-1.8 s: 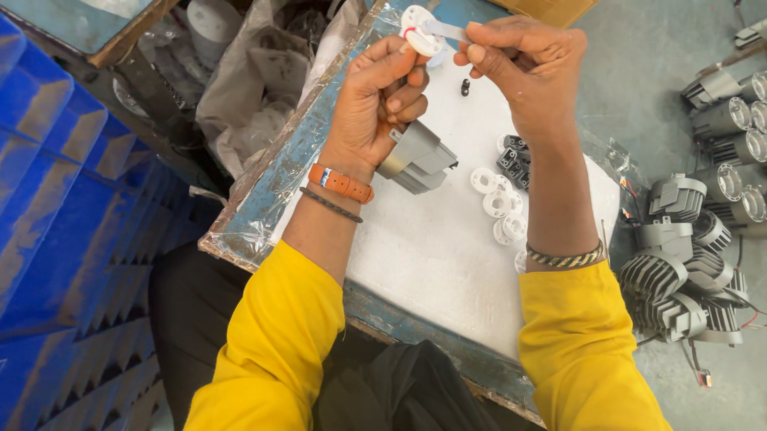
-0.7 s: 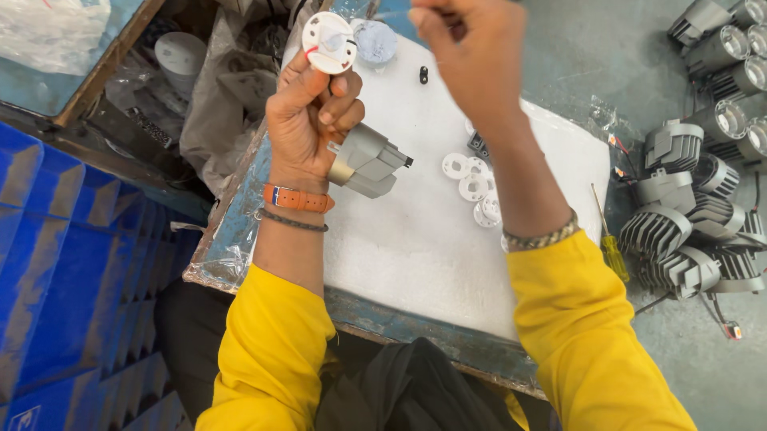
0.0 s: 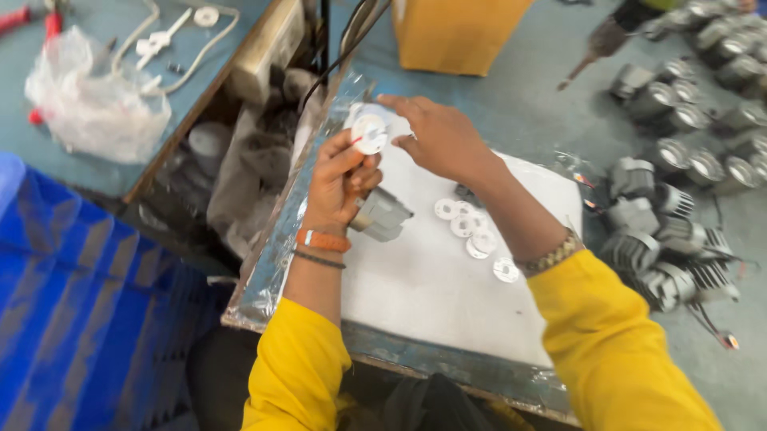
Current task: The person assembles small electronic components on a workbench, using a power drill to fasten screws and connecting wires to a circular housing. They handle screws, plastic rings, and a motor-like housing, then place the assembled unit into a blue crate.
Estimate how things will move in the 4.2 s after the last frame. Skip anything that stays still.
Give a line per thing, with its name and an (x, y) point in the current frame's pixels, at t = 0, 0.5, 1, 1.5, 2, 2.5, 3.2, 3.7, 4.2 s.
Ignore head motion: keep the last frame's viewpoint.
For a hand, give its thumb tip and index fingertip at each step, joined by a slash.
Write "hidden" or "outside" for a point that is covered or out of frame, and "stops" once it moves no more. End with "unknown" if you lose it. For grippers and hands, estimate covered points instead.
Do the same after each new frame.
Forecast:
white round LED module: (369, 133) (504, 185) (539, 253) (533, 271) (523, 288) (525, 303) (495, 286) (498, 302) (486, 304)
grey finned lamp housing: (381, 214) (484, 248) (498, 286) (495, 307) (506, 307) (510, 320) (473, 292) (482, 297) (478, 309)
left hand: (356, 147)/(363, 140) (491, 187)/(490, 196) (528, 256)/(518, 255) (520, 275)/(517, 276) (512, 296)/(507, 293) (516, 311)/(510, 306) (485, 295)/(481, 288) (473, 307)/(482, 297) (462, 309)/(470, 297)
right hand: (397, 142)/(384, 104) (472, 284)/(521, 219) (484, 314)/(495, 245) (475, 347)/(496, 269) (478, 340)/(520, 270) (473, 340)/(537, 289) (452, 307)/(488, 252) (460, 322)/(510, 263) (453, 332)/(504, 275)

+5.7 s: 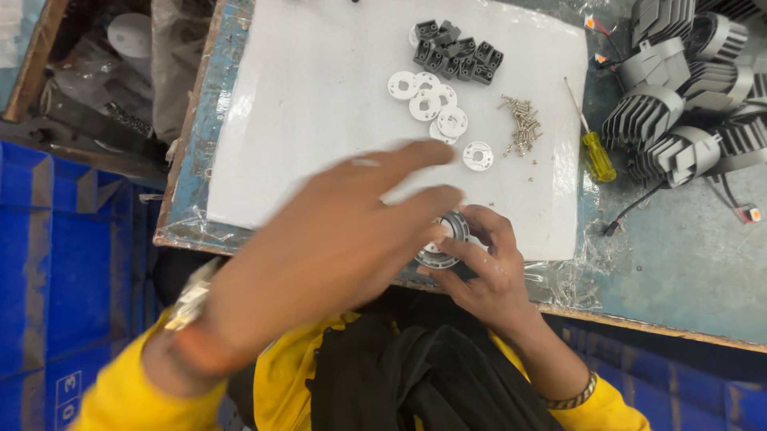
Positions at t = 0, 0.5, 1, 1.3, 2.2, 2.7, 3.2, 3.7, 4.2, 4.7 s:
left hand: (413, 244)/(427, 212) (416, 286)/(427, 260) (438, 284)/(432, 268) (440, 289)/(426, 288) (425, 293)/(427, 274) (420, 294)/(424, 275) (428, 292)/(418, 280) (426, 292)/(433, 266) (426, 294)/(423, 278) (418, 289)/(404, 289)
right hand: (424, 265)/(440, 238) (433, 261)/(438, 239) (432, 260)/(445, 245) (431, 263)/(459, 243) (438, 263)/(451, 247) (442, 268)/(441, 246) (437, 265)/(453, 249) (447, 263)/(459, 246) (437, 267)/(470, 230) (421, 272)/(469, 245)

